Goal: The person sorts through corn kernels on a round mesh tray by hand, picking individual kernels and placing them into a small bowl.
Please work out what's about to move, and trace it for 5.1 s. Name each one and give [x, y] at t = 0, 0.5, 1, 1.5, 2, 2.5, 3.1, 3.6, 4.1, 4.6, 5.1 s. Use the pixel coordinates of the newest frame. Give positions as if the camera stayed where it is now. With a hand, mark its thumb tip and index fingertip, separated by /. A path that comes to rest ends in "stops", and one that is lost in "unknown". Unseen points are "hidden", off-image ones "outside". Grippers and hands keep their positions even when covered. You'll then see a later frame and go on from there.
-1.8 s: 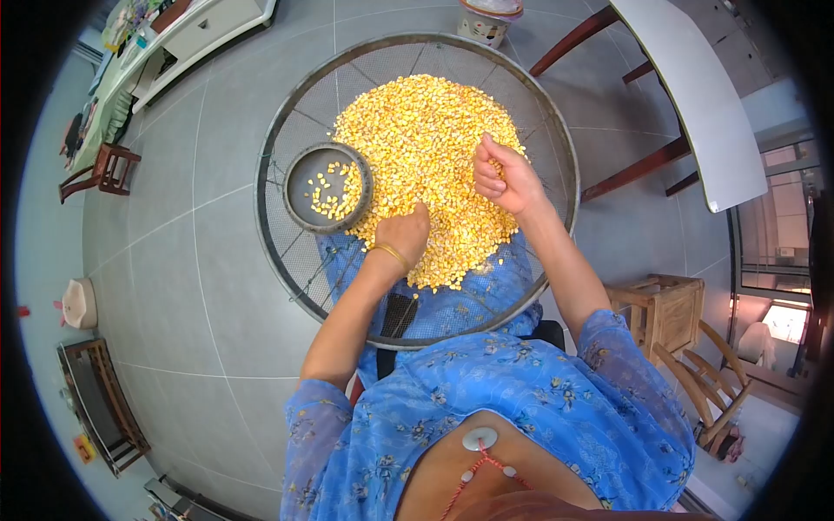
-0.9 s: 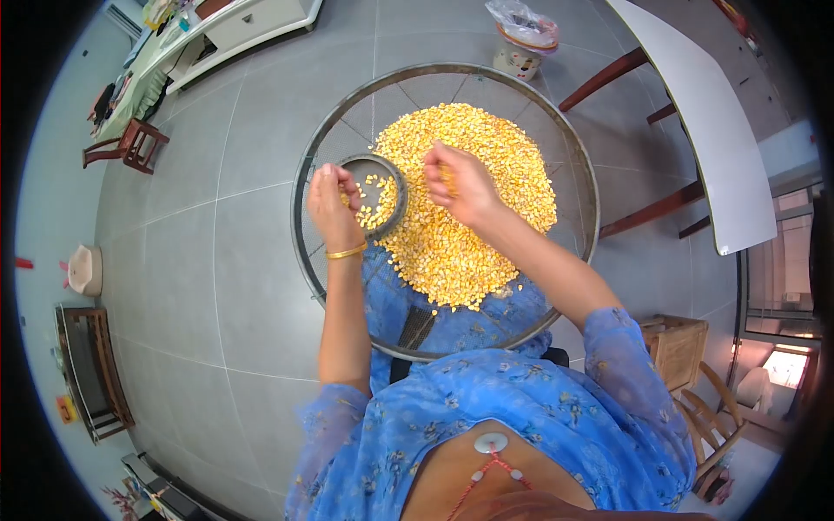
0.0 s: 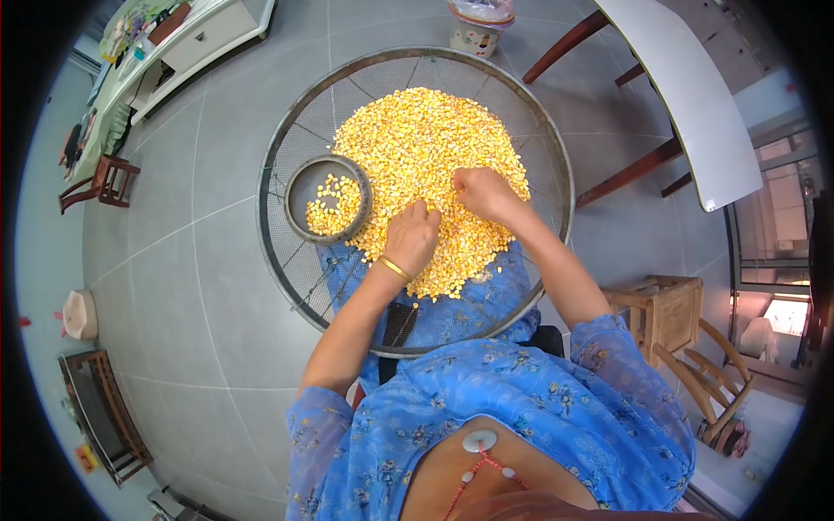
left hand: [434, 227]/[434, 219] [423, 217]/[425, 211] [408, 197]/[418, 194] [427, 215]/[423, 209] [433, 216]/[431, 207] [409, 181]/[417, 188] [410, 204]/[407, 196] [410, 190]/[410, 193] [381, 172]/[395, 177] [426, 206]/[424, 203] [406, 177]/[409, 183]
right hand: [463, 191]/[461, 189] [470, 193]/[464, 194] [471, 158]/[469, 158] [441, 204]/[449, 202] [461, 154]/[459, 165] [491, 138]/[483, 143] [471, 175]/[473, 175] [493, 135]/[486, 141] [458, 174]/[471, 176] [486, 138]/[477, 146] [458, 173]/[465, 177]

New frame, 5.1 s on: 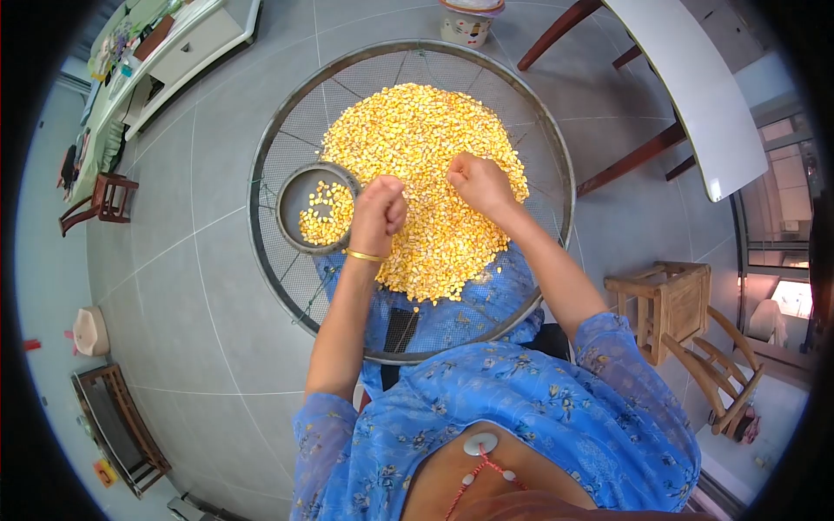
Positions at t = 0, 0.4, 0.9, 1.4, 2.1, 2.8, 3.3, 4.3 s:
left hand: [395, 183]/[399, 189] [343, 180]/[356, 190] [435, 222]/[427, 216] [428, 201]/[431, 208] [423, 206]/[418, 210] [440, 212]/[434, 210] [351, 183]/[360, 186] [427, 208]/[425, 207]
right hand: [451, 173]/[458, 176] [446, 177]/[450, 175] [487, 129]/[479, 150] [444, 187]/[448, 187] [470, 141]/[464, 155] [453, 169]/[456, 170] [462, 186]/[465, 184] [450, 194]/[454, 186]

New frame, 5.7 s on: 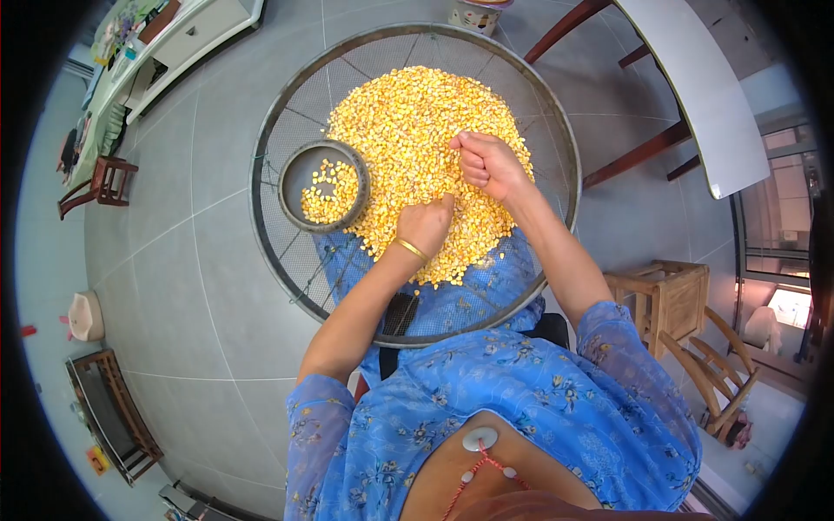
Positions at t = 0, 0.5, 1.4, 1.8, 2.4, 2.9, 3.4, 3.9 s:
small handful of yellow corn kernels: hidden [359, 172] hidden hidden hidden hidden hidden [375, 180]
left hand: [442, 214]/[442, 209] [348, 150]/[362, 164] [437, 217]/[431, 212] [433, 220]/[430, 215] [367, 158]/[379, 171] [398, 168]/[408, 173] [426, 192]/[421, 190] [366, 153]/[377, 172]
right hand: [464, 133]/[455, 146] [448, 187]/[454, 185] [500, 114]/[491, 128] [485, 124]/[480, 137] [452, 169]/[451, 162] [494, 110]/[488, 126] [480, 119]/[471, 130] [466, 131]/[457, 143]

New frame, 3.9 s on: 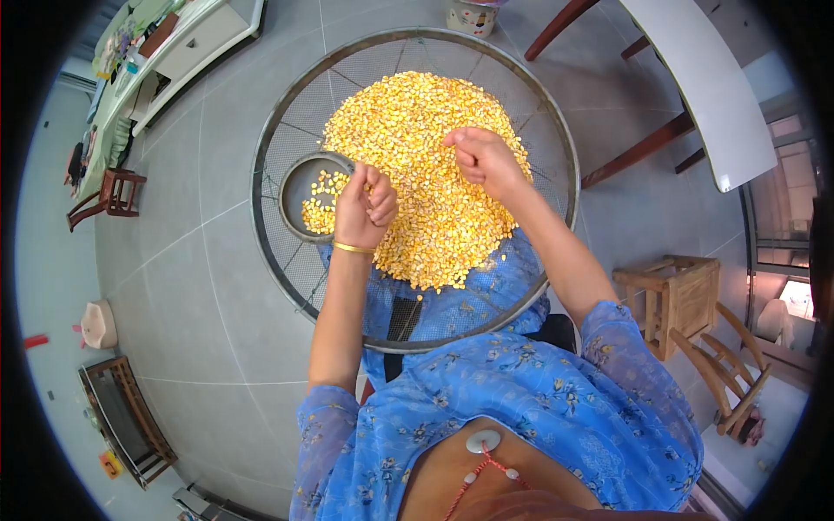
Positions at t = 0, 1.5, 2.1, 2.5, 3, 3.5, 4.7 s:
small handful of yellow corn kernels: hidden [488, 154] [476, 158] [468, 161] [457, 165] [467, 159] [454, 166]
small handful of yellow corn kernels: [367, 190] hidden hidden [345, 192] hidden hidden hidden
left hand: [358, 164]/[369, 183] [410, 203]/[406, 200] [413, 194]/[409, 194] [341, 170]/[348, 176] [410, 196]/[400, 198] [411, 205]/[408, 203] [410, 186]/[403, 186]
right hand: [458, 135]/[449, 148] [485, 111]/[481, 138] [442, 147]/[440, 161] [436, 208]/[433, 200] [450, 143]/[447, 155] [457, 134]/[452, 153] [446, 147]/[441, 157]

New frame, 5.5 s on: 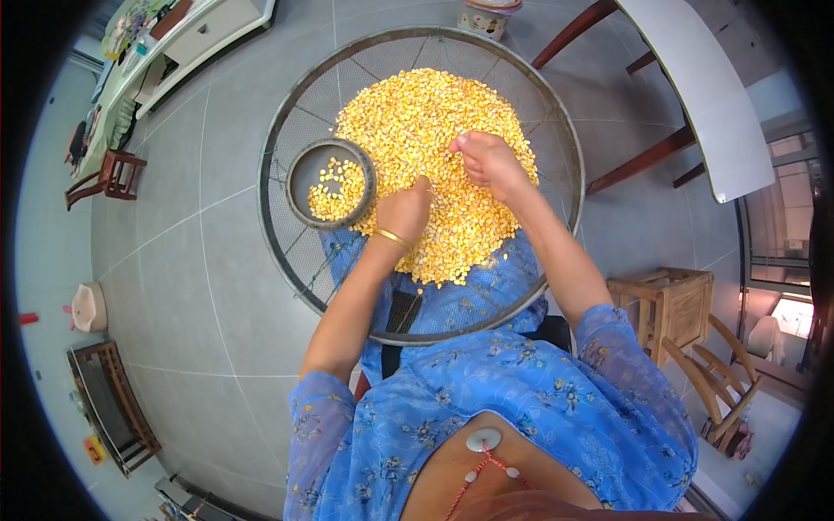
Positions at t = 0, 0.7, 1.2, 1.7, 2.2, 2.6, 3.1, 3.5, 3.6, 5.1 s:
left hand: [424, 195]/[420, 194] [372, 152]/[384, 168] [440, 207]/[437, 205] [452, 207]/[446, 205] [353, 151]/[365, 154] [335, 147]/[350, 161] [442, 207]/[436, 200] [440, 204]/[433, 200] [429, 179]/[429, 185] [432, 209]/[425, 206]
right hand: [461, 138]/[455, 151] [467, 143]/[469, 153] [485, 117]/[479, 133] [476, 124]/[470, 142] [434, 175]/[437, 174] [442, 193]/[443, 187] [495, 115]/[487, 131] [488, 117]/[482, 135] [456, 149]/[452, 161] [487, 116]/[486, 137]

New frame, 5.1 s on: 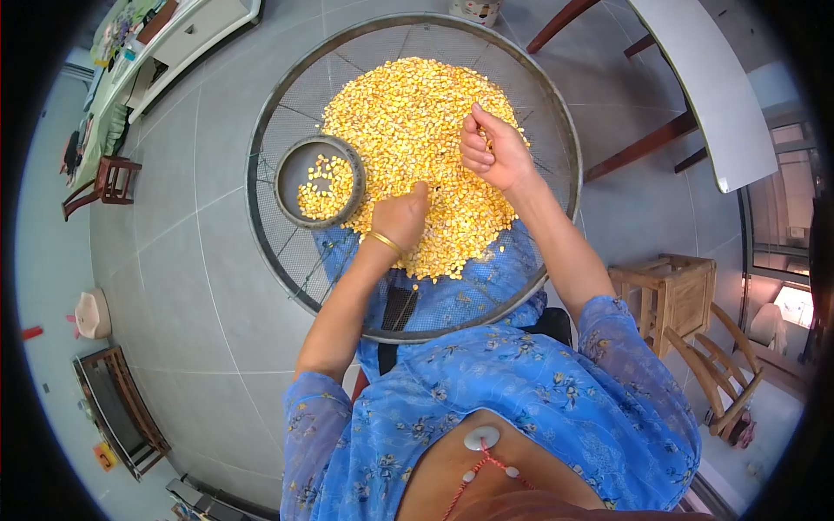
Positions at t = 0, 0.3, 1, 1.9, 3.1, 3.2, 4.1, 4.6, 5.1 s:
small handful of yellow corn kernels: [485, 137] [483, 140] hidden [495, 135] hidden hidden hidden [507, 146] [498, 156]
left hand: [423, 203]/[417, 201] [406, 170]/[406, 185] [323, 149]/[336, 159] [414, 205]/[409, 203] [418, 189]/[410, 189] [395, 169]/[400, 177] [342, 149]/[353, 160] [402, 167]/[403, 170] [439, 196]/[432, 195]
right hand: [477, 106]/[476, 128] [475, 107]/[472, 129] [414, 198]/[420, 193] [492, 98]/[486, 116] [459, 183]/[467, 183] [464, 192]/[470, 190] [459, 198]/[459, 196] [502, 120]/[502, 135] [486, 123]/[483, 145]

